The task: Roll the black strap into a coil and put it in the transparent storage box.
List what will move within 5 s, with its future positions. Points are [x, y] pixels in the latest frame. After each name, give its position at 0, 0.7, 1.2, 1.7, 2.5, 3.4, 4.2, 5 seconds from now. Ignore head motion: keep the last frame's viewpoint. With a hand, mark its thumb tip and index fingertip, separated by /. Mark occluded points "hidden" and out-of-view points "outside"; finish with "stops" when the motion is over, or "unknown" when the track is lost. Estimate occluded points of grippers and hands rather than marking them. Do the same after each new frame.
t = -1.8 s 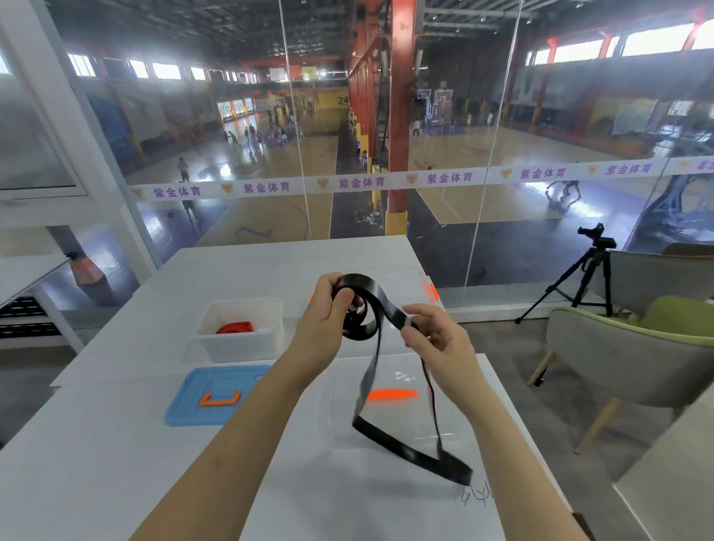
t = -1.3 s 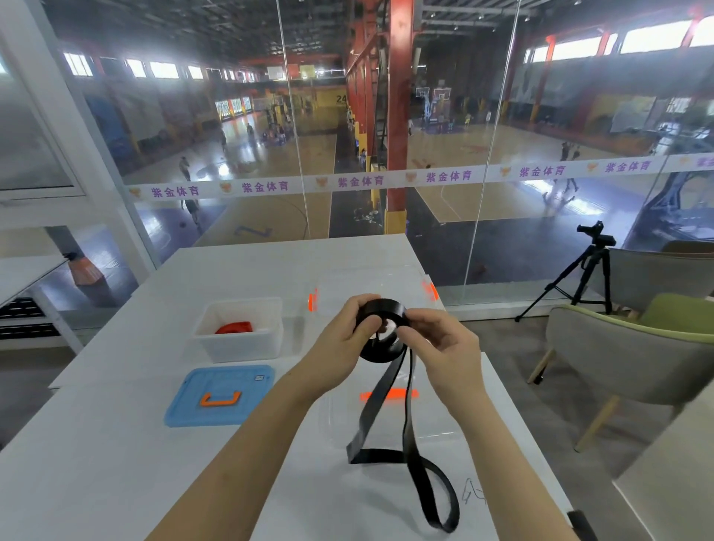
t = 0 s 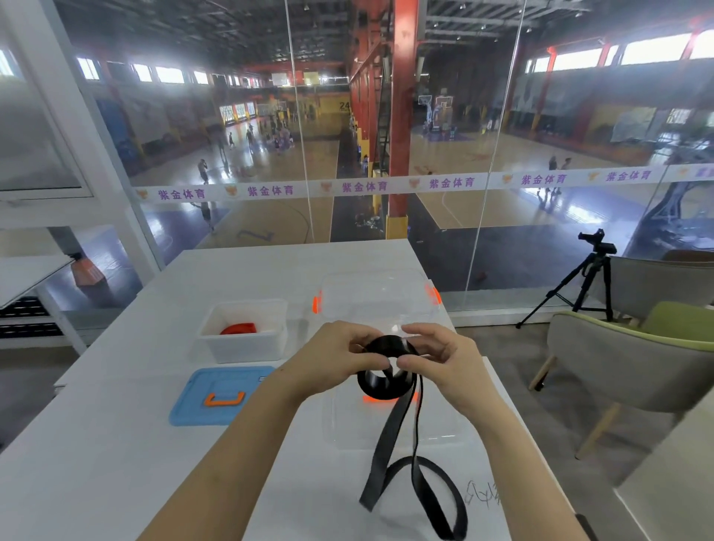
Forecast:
black strap: [392, 385] [386, 369] [393, 365] [396, 375] [396, 366] [402, 354] [405, 364] [401, 382]
left hand: [386, 359]/[392, 355] [370, 346]/[375, 335] [380, 343]/[391, 331] [381, 364]/[390, 341] [384, 355]/[393, 346] [380, 339]/[395, 327] [389, 353]/[394, 337] [388, 373]/[395, 343]
right hand: [399, 361]/[402, 331] [400, 360]/[397, 339] [402, 360]/[396, 337] [401, 371]/[399, 358] [402, 367]/[397, 348] [421, 367]/[416, 345] [423, 370]/[418, 350] [409, 385]/[406, 368]

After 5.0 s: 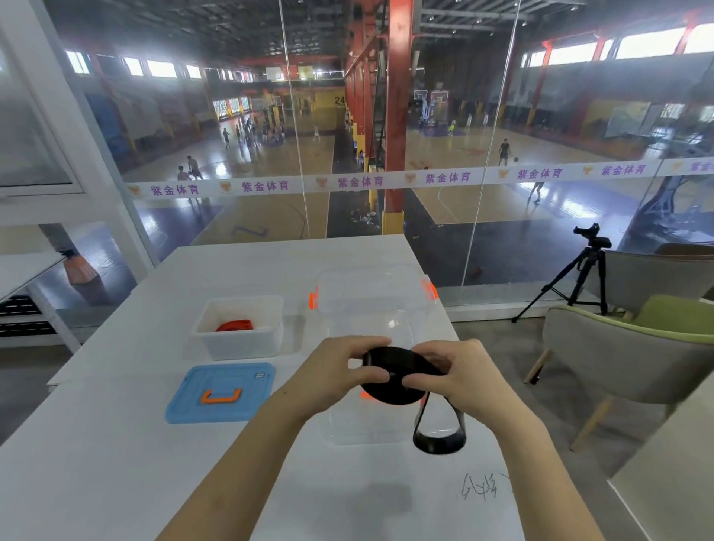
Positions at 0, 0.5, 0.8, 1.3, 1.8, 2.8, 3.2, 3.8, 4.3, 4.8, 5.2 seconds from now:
black strap: [398, 377] [403, 373] [397, 369] [392, 372] [393, 381] [359, 349] [330, 327] [316, 293] [335, 282] [345, 274] [346, 301]
left hand: [385, 369]/[392, 338] [384, 365]/[391, 347] [379, 360]/[390, 347] [379, 371]/[389, 343] [385, 371]/[391, 368] [339, 338]/[341, 327] [321, 315]/[327, 310] [301, 284]/[310, 287] [320, 278]/[326, 283] [328, 270]/[332, 275] [336, 284]/[318, 284]
right hand: [406, 381]/[404, 363] [417, 365]/[413, 348] [408, 372]/[403, 349] [410, 377]/[405, 360] [405, 383]/[399, 365] [382, 328]/[379, 318] [347, 307]/[349, 299] [346, 284]/[348, 276] [350, 281]/[354, 274] [358, 272]/[363, 271] [355, 298]/[359, 297]

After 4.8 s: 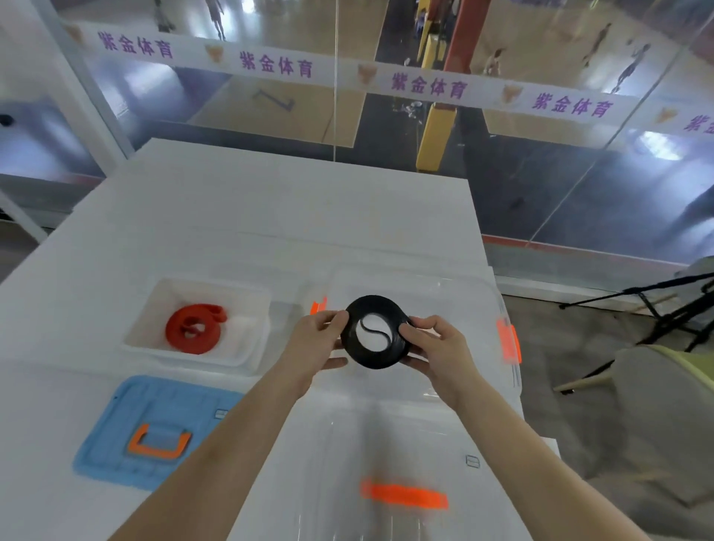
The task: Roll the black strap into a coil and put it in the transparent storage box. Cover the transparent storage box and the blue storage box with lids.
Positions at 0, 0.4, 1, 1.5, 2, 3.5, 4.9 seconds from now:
black strap: [375, 331] [367, 327] [358, 329] stops
transparent lid with orange handle: [404, 491] [404, 491] [404, 491] [404, 491] [404, 491] [418, 517] [415, 325]
left hand: [344, 315]/[351, 320] [355, 318]/[327, 295] [354, 328]/[329, 296] [354, 330]/[331, 295] [354, 374]/[346, 338] [339, 537]/[309, 484] [368, 341]/[325, 299]
right hand: [402, 330]/[411, 330] [383, 323]/[389, 320] [371, 329]/[377, 324] [372, 326]/[389, 319] [414, 353]/[406, 340] outside [462, 350]/[491, 331]

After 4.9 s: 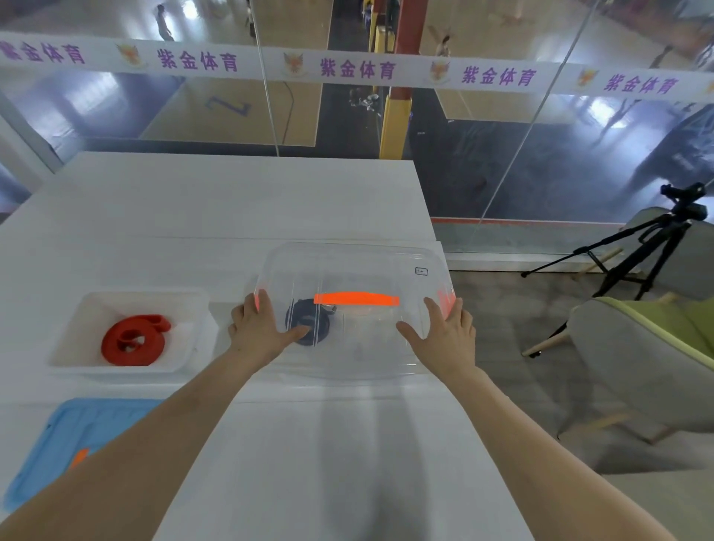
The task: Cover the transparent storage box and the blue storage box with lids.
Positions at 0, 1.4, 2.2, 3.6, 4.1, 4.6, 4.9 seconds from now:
blue lid with orange handle: [98, 452] [98, 452] [98, 452] [67, 368] [109, 330] [118, 331] [112, 331]
left hand: [306, 327]/[259, 291] [306, 336]/[262, 294] [90, 446]/[96, 403] outside/[6, 362] [67, 360]/[63, 339] [80, 369]/[65, 332] [74, 369]/[58, 328]
right hand: [400, 323]/[429, 300] [401, 326]/[428, 299] [162, 442]/[175, 409] [98, 399]/[135, 364] [131, 352]/[162, 325] [142, 354]/[175, 330] [141, 355]/[171, 332]

